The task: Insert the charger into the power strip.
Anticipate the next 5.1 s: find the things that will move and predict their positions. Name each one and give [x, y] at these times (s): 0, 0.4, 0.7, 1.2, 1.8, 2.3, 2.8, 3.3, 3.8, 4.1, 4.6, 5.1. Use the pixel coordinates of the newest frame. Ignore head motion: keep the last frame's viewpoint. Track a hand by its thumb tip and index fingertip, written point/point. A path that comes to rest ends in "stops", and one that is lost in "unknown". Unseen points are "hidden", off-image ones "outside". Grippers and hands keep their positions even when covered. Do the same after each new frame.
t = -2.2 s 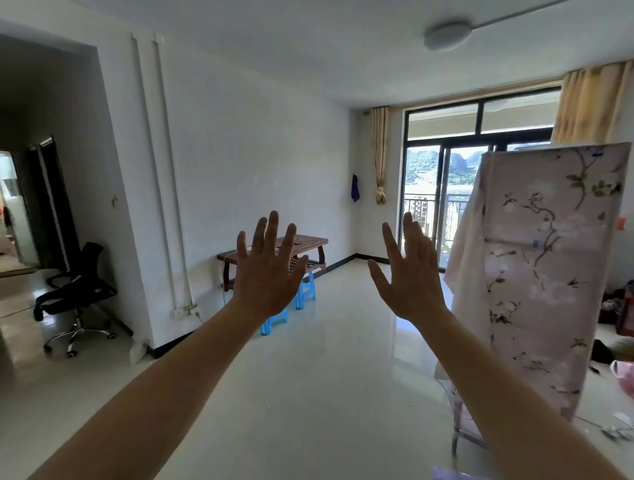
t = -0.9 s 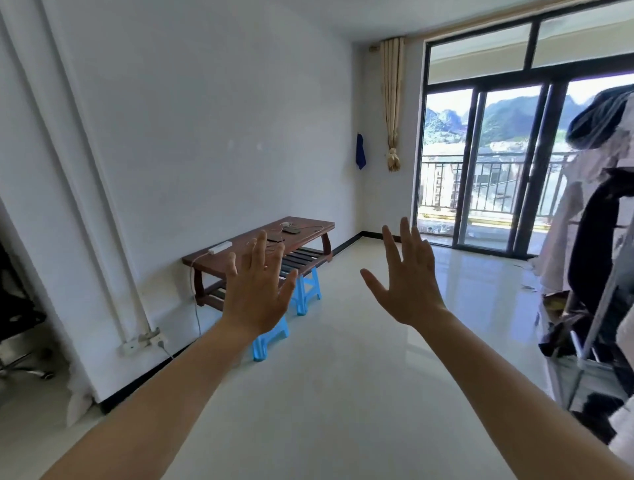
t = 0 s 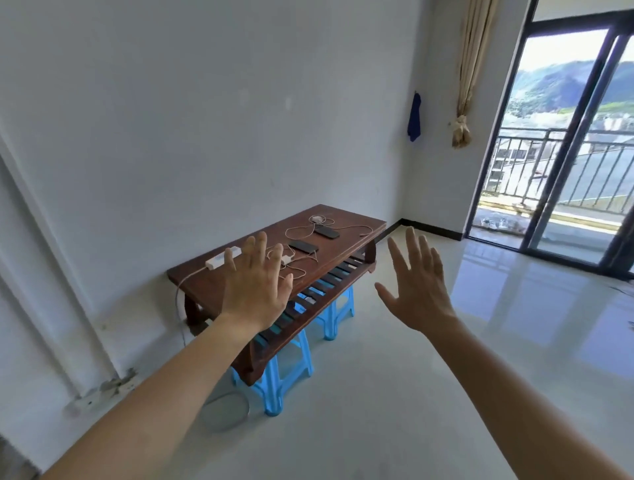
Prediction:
small white charger plug: [286, 259] [286, 259] [286, 259] [286, 259] [286, 259] [262, 247] [236, 241] [224, 251] stops
white charging cable: [294, 270] [294, 270] [294, 270] [294, 270] [294, 270] [282, 255] [275, 251] [270, 251] stops
left hand: [289, 275]/[276, 249] [292, 218]/[282, 206] [281, 224]/[270, 215] [276, 223]/[266, 221] [263, 255]/[252, 256] [239, 273]/[230, 274] [225, 267]/[213, 264] [222, 270]/[209, 264] [222, 271]/[210, 266] [220, 272]/[204, 268] stops
right hand: [376, 285]/[394, 239] [339, 232]/[345, 204] [316, 224]/[316, 205] [304, 221]/[300, 208] [289, 256]/[274, 248] [261, 249]/[259, 242] [237, 240]/[237, 241] [227, 250]/[223, 250] [219, 247]/[218, 251] [218, 245]/[216, 248] [223, 246]/[217, 248] [219, 247]/[212, 248]

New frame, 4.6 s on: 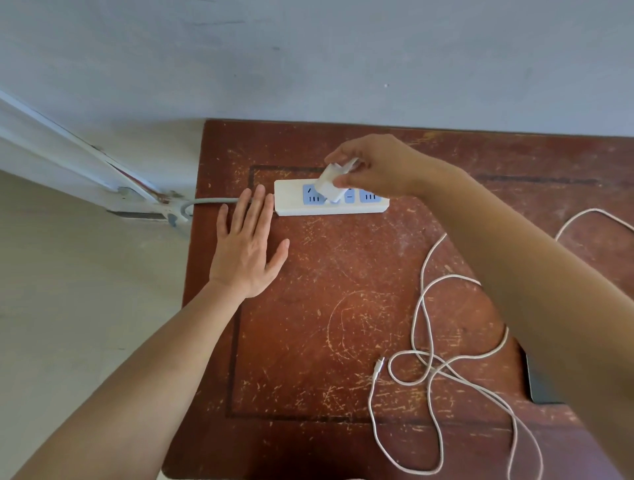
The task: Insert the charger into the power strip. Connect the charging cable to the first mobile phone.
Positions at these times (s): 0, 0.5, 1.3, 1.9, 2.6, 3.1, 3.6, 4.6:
small white charger plug: [332, 183] [318, 185] [310, 192] stops
white charging cable: [432, 359] [431, 362] [425, 356] [436, 372] [459, 379] [490, 396] [489, 398] [540, 411]
black smartphone: [542, 381] [542, 381] [542, 381] [542, 381] [542, 381] [542, 381] [575, 354] [406, 346]
left hand: [285, 237]/[267, 195] [284, 236]/[267, 195] [284, 234]/[268, 196] [279, 237]/[264, 206] [336, 331]/[332, 301] [460, 348]/[455, 315] [460, 340]/[458, 317] [375, 277]/[432, 304]
right hand: [337, 181]/[327, 163] [323, 178]/[308, 159] [343, 207]/[306, 178] [360, 211]/[351, 180] [444, 367]/[463, 329] [539, 366]/[581, 361] [548, 371]/[569, 369] [500, 359]/[450, 366]

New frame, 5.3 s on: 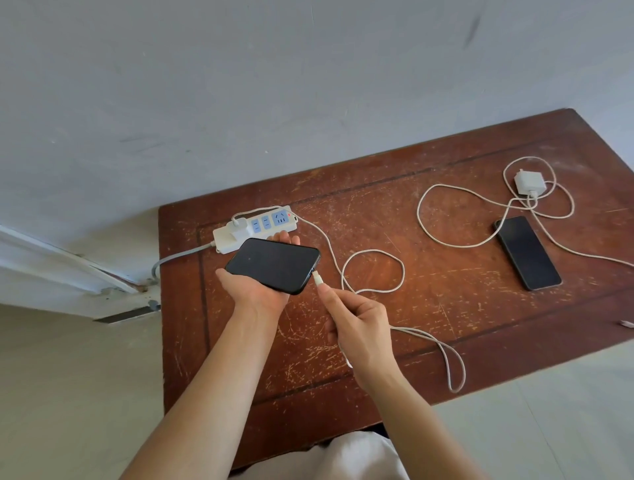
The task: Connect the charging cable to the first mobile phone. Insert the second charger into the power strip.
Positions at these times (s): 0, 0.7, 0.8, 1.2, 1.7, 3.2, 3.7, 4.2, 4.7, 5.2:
white charging cable: [367, 291] [361, 286] [360, 285] [356, 288] [357, 302] stops
black smartphone: [272, 265] [265, 254] [265, 255] [264, 255] [274, 261] [271, 301] stops
left hand: [226, 257]/[273, 234] [218, 230]/[276, 217] [218, 228]/[275, 217] [218, 226]/[276, 220] [222, 233]/[283, 228] [254, 306]/[265, 295] [239, 308]/[246, 312] [233, 297]/[238, 297] [354, 273]/[350, 259] [480, 286]/[465, 261]
right hand: [323, 284]/[314, 296] [313, 278]/[313, 305] [312, 278]/[312, 309] [327, 267]/[307, 280] [322, 269]/[303, 278] [297, 330]/[299, 312] [305, 335]/[291, 314] [305, 307]/[313, 293] [434, 317]/[454, 298] [552, 294]/[571, 279]

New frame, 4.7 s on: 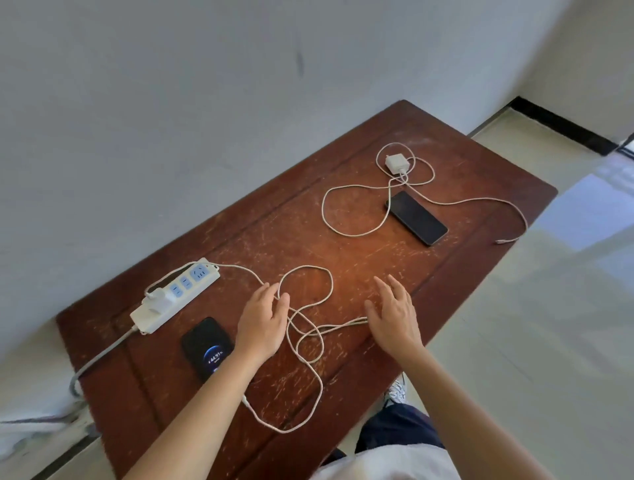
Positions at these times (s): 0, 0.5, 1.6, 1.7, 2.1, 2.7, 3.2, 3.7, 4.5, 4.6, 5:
large white charger plug: [397, 164] [397, 164] [424, 138] [422, 139] [346, 158] [218, 237] [224, 245] [206, 259] [200, 254] [197, 255] [195, 258]
white charging cable: [395, 184] [395, 184] [395, 188] [394, 192] [392, 184] [364, 196] [367, 198] [367, 197] [376, 195] stops
left hand: [285, 293]/[278, 282] [394, 258]/[375, 243] [379, 244]/[360, 228] [374, 244]/[356, 232] [292, 280]/[273, 265] [214, 311]/[198, 290] [200, 291]/[188, 264] [217, 307]/[199, 279] [202, 320]/[189, 285] stops
right hand: [368, 300]/[376, 277] [445, 242]/[452, 225] [432, 142]/[414, 148] [433, 143]/[412, 148] [345, 171]/[346, 170] [232, 245]/[219, 227] [225, 256]/[226, 231] [213, 267]/[201, 247] [210, 253]/[189, 242] [207, 256]/[185, 245] [204, 256]/[184, 253]

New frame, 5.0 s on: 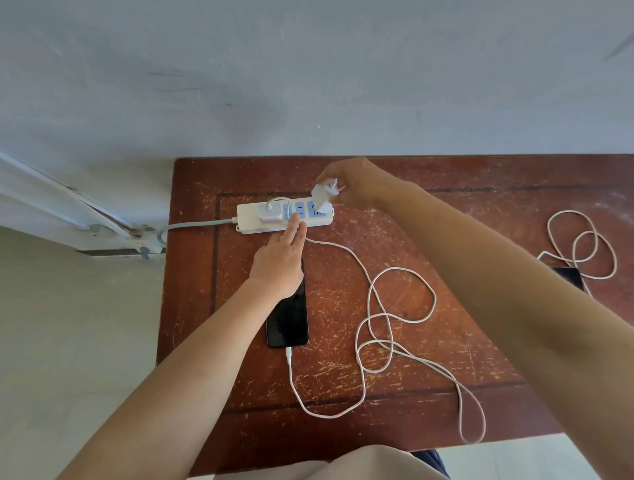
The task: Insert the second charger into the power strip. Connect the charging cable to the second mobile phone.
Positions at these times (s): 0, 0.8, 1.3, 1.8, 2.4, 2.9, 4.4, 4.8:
white charging cable: [547, 253] [540, 254] [533, 250] [533, 250] [533, 250] [533, 250] [608, 272] outside
black smartphone with light rim: [570, 278] [570, 278] [570, 278] [570, 278] [570, 278] [589, 305] [546, 277] [564, 266]
left hand: [295, 256]/[302, 215] [304, 253]/[301, 216] [300, 247]/[300, 216] [431, 288]/[431, 257] [520, 321]/[515, 298] [620, 286]/[568, 304] [554, 256]/[619, 264] [591, 250]/outside
right hand: [335, 199]/[318, 183] [334, 214]/[315, 203] [335, 209]/[313, 174] [500, 304]/[504, 284] [570, 344]/[600, 327] outside/[584, 331] outside outside

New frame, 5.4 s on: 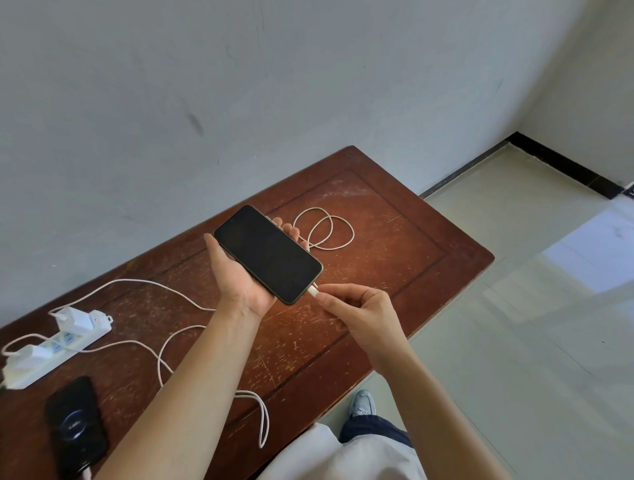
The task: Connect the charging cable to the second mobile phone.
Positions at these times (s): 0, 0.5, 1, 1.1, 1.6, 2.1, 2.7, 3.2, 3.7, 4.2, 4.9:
white charging cable: [310, 245] [311, 244] [310, 244] [310, 244] [315, 242] [315, 242] [315, 242] [315, 242] [315, 242] [317, 238] [326, 232]
black smartphone with light rim: [267, 254] [267, 254] [270, 260] [270, 260] [284, 263] [297, 263] [296, 259] [293, 265] [297, 282] [310, 293] [312, 290]
left hand: [220, 224]/[274, 222] [221, 223]/[275, 223] [220, 233]/[271, 229] [220, 232]/[271, 229] [236, 225]/[290, 230] [258, 239]/[296, 238] [268, 252]/[290, 244] [269, 260]/[285, 254] [278, 279]/[287, 274] [293, 291]/[300, 287] [297, 291]/[298, 293]
right hand: [317, 293]/[316, 287] [315, 297]/[339, 306] [313, 299]/[340, 307] [313, 297]/[332, 303] [332, 281]/[316, 290] [341, 286]/[326, 283] [335, 284]/[322, 282] [338, 287]/[325, 290] [341, 323]/[342, 323] [363, 301]/[366, 309] [379, 275]/[380, 279]

